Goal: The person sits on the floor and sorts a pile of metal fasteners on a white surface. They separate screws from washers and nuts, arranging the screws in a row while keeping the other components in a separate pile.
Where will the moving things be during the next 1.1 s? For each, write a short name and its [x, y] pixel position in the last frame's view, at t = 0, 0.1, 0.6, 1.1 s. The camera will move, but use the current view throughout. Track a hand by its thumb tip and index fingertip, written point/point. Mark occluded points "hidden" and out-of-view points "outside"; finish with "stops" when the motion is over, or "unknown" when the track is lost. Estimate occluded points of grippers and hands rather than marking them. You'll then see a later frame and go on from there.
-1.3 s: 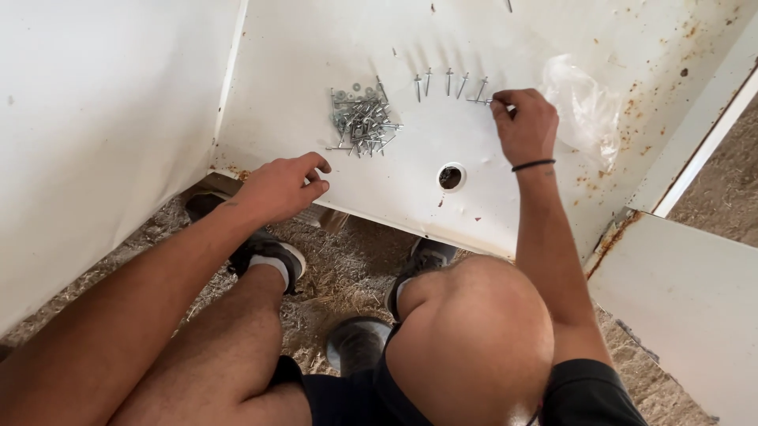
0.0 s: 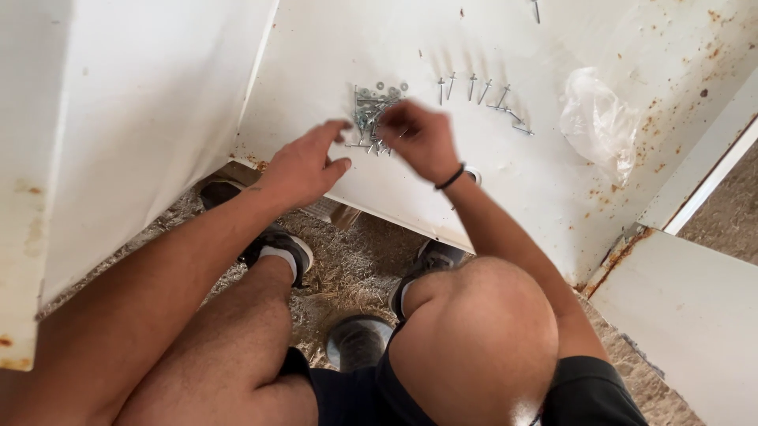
left hand: [342, 163]/[347, 129] [345, 159]/[351, 135] [335, 162]/[340, 154] [338, 161]/[344, 153]
right hand: [380, 131]/[381, 120] [362, 156]/[363, 144] [407, 87]/[406, 81] [416, 87]/[421, 87]

